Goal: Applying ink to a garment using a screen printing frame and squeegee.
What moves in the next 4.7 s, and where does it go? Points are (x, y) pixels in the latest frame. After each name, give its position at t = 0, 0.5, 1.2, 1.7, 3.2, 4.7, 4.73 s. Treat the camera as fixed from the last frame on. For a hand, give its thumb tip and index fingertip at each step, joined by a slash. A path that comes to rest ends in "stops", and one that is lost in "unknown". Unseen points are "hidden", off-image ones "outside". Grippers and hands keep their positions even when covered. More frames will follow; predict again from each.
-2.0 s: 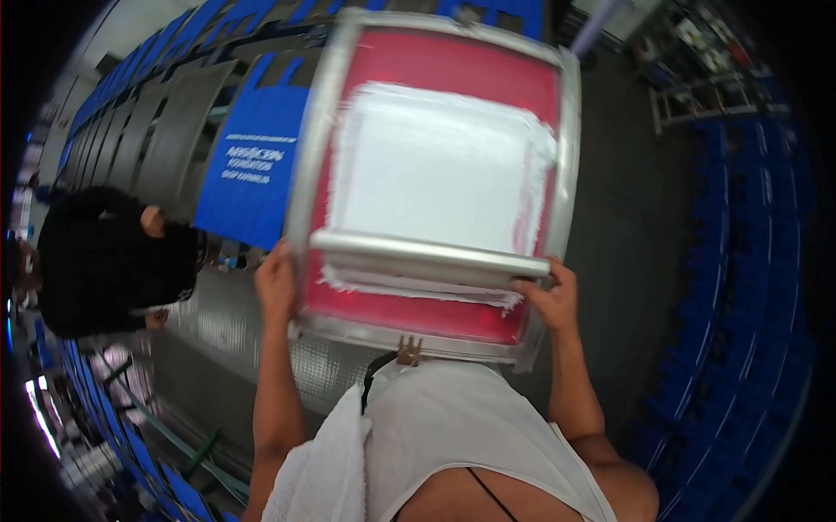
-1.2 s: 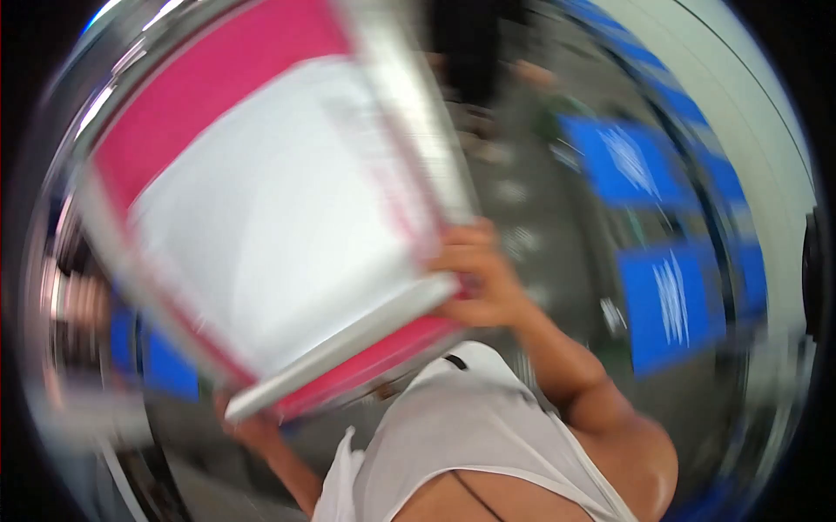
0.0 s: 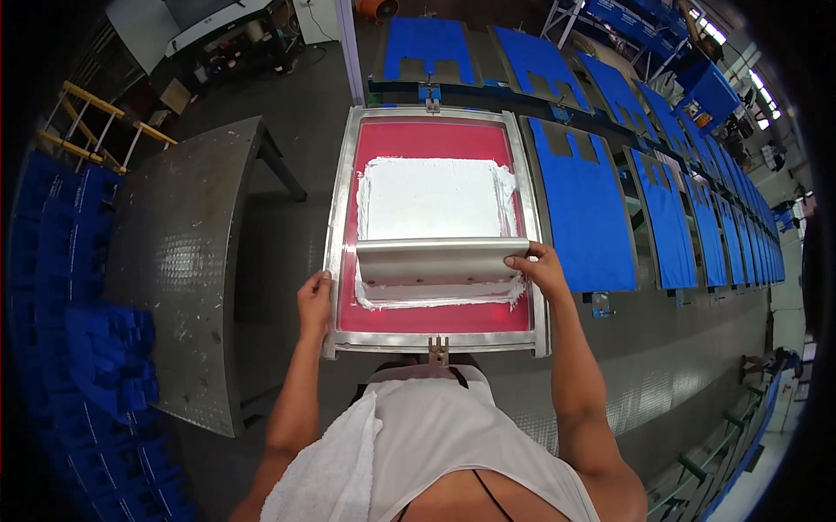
red screen printing frame: (435, 224) (433, 209) (437, 210) (433, 203) stops
metal-handled squeegee: (441, 258) (443, 244) (443, 247) (442, 271) (435, 161) (431, 137) (428, 137)
left hand: (328, 273)/(327, 271) (332, 255)/(329, 254) (334, 261)/(328, 258) (378, 273)/(384, 260) (393, 169)/(387, 161) (389, 146)/(378, 131) (389, 164)/(377, 153)
right hand: (510, 262)/(511, 252) (510, 241)/(515, 234) (504, 248)/(506, 242) (507, 285)/(499, 267) (491, 171)/(482, 162) (495, 145)/(480, 135) (494, 143)/(479, 133)

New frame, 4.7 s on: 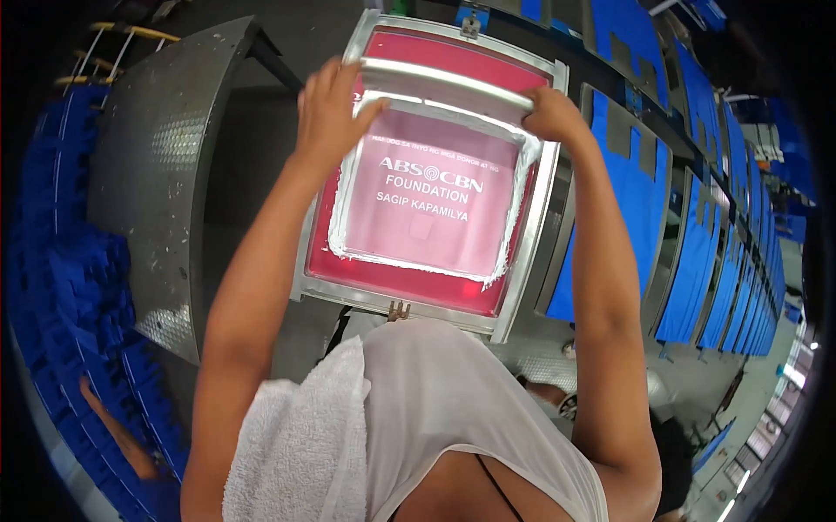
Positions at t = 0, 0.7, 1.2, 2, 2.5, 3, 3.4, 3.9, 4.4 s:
red screen printing frame: (428, 175) (420, 178) (426, 173) (449, 188) (600, 237) (587, 240) (586, 237) stops
metal-handled squeegee: (447, 85) (428, 117) (397, 275) (463, 238) (606, 286) (595, 284) (594, 280) (593, 283) (597, 300)
white towel: (300, 444) (300, 444) (300, 444) (300, 444) (300, 444) (300, 444) (300, 444) (300, 444) (469, 465)
left hand: (380, 120)/(368, 102) (399, 331)/(397, 342) (401, 316)/(393, 329) (313, 236)/(304, 216) (518, 271)/(504, 251) (504, 273)/(490, 258) (503, 265)/(488, 251) (508, 269)/(493, 252) (660, 521)/(667, 504)
right hand: (532, 119)/(517, 98) (485, 142)/(467, 115) (459, 298)/(452, 274) (547, 271)/(552, 256) (651, 320)/(656, 305) (641, 303)/(643, 291) (638, 304)/(639, 292) (634, 306)/(636, 292) (632, 321)/(635, 305)

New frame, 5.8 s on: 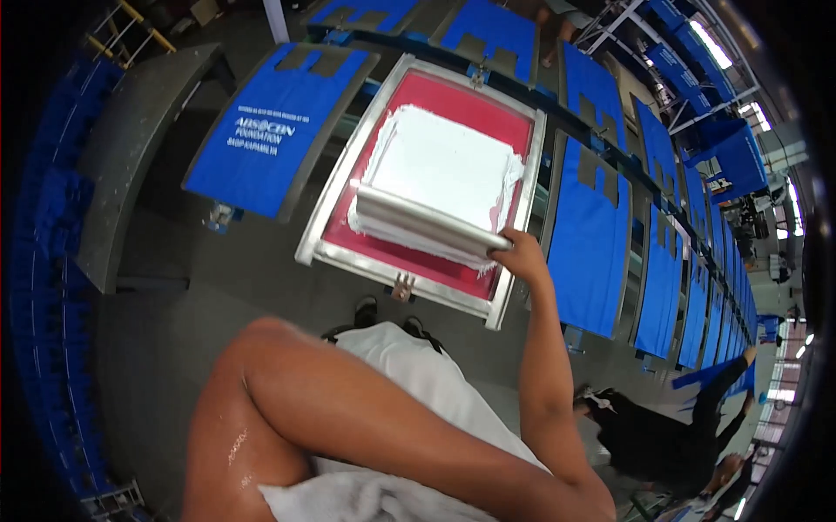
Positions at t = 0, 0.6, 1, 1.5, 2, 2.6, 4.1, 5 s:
metal-handled squeegee: (428, 222) (432, 226) (431, 226) (424, 236) (458, 146) (423, 248) (454, 132) (461, 118)
white towel: (366, 500) (157, 279) hidden (289, 421) stops
left hand: outside (107, 259)/(127, 252) unknown
right hand: (494, 254)/(500, 239) (495, 256)/(502, 243) (497, 256)/(503, 243) (490, 275)/(487, 252) (509, 180)/(507, 170) (482, 274)/(478, 258) (497, 160)/(493, 151) (508, 141)/(499, 130)

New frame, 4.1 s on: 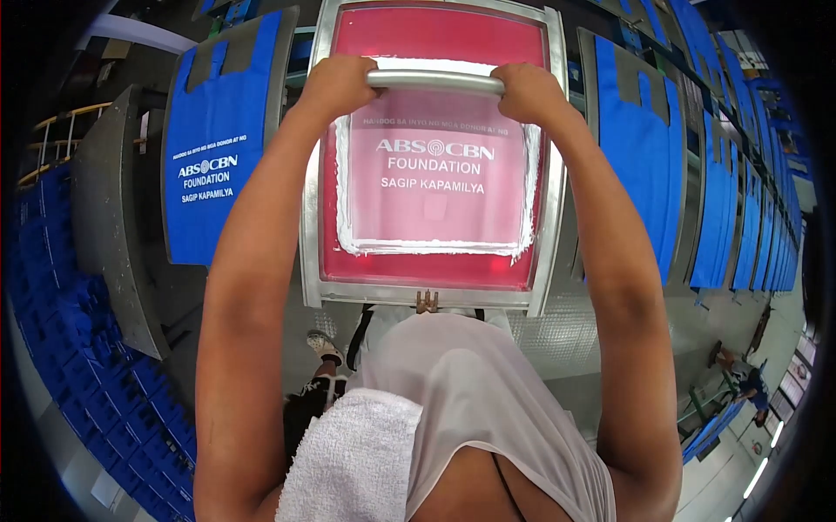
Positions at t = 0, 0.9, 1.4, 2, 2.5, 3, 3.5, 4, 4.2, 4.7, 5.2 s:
red screen printing frame: (434, 154) (434, 154) (438, 146) (434, 143) (431, 145) (451, 155) (620, 188) (614, 178) stops
metal-handled squeegee: (434, 84) (436, 63) (421, 46) (430, 279) (432, 236) (471, 238) (643, 255) (641, 235) (641, 237) (640, 244) (671, 203)
left hand: (378, 99)/(371, 84) (374, 72)/(360, 49) (432, 317)/(435, 328) (434, 313)/(430, 333) (398, 303)/(390, 304) (305, 234)/(298, 218) (554, 244)/(536, 229) (558, 224)/(540, 210) (563, 226)/(543, 211) (576, 233)/(555, 215) (642, 198)/(650, 185)
right hand: (507, 108)/(498, 93) (518, 76)/(500, 57) (485, 58)/(464, 37) (476, 290)/(459, 270) (519, 253)/(525, 230) (559, 257)/(559, 237) (683, 275)/(684, 265) (683, 256)/(682, 243) (682, 257)/(681, 244) (679, 264)/(680, 250) (694, 222)/(694, 213)

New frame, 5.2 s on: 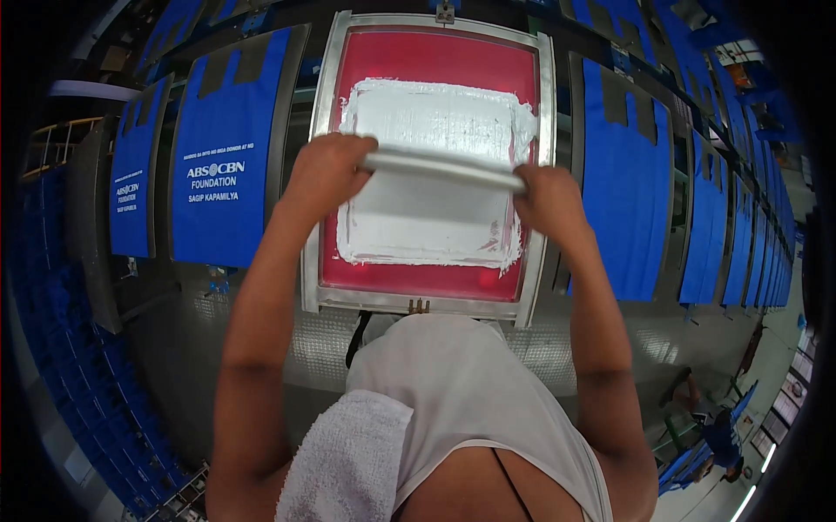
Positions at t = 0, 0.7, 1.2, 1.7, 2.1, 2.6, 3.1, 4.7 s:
metal-handled squeegee: (441, 170) (429, 280) (435, 143) (428, 265) (434, 124) (434, 155) (429, 69) (431, 225)
left hand: (365, 172)/(371, 152) (367, 288)/(370, 273) (378, 156)/(372, 143) (362, 269)/(371, 251) (381, 140)/(371, 125) (375, 163)/(374, 150) (379, 214)/(365, 210) (294, 225)/(289, 223)
right hand: (528, 196)/(524, 183) (503, 295)/(496, 275) (505, 165)/(495, 148) (499, 273)/(487, 253) (512, 152)/(499, 135) (507, 178)/(498, 162) (514, 89)/(498, 74) (507, 244)/(508, 225)

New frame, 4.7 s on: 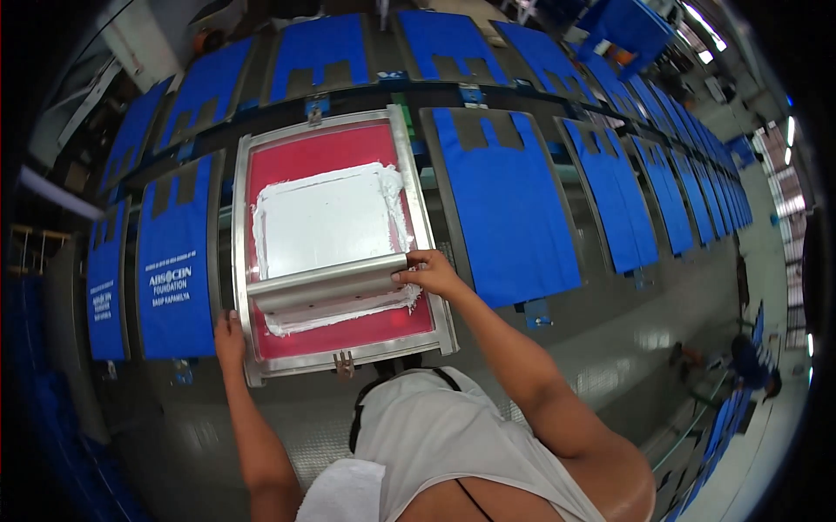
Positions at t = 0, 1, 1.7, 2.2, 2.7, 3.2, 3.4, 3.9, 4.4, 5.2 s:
red screen printing frame: (333, 241) (508, 223) stops
metal-handled squeegee: (329, 282) (540, 254) (532, 250) (548, 266) (524, 221) (549, 291) (533, 248) (549, 276) (514, 171) (512, 162)
left hand: (232, 309)/(229, 310) (454, 277)/(438, 276) (446, 269)/(429, 266) (505, 274)/(504, 263) (487, 243)/(491, 224) (512, 311)/(513, 295) (498, 266)/(500, 248) (507, 288)/(507, 272) (489, 184)/(479, 174) (490, 169)/(478, 157)
right hand: (395, 278)/(395, 265) (590, 244)/(586, 234) (583, 246)/(578, 237) (591, 265)/(580, 255) (562, 223)/(556, 216) (588, 283)/(578, 274) (572, 246)/(563, 238) (590, 266)/(575, 257) (556, 179)/(545, 171) (551, 162)/(536, 154)

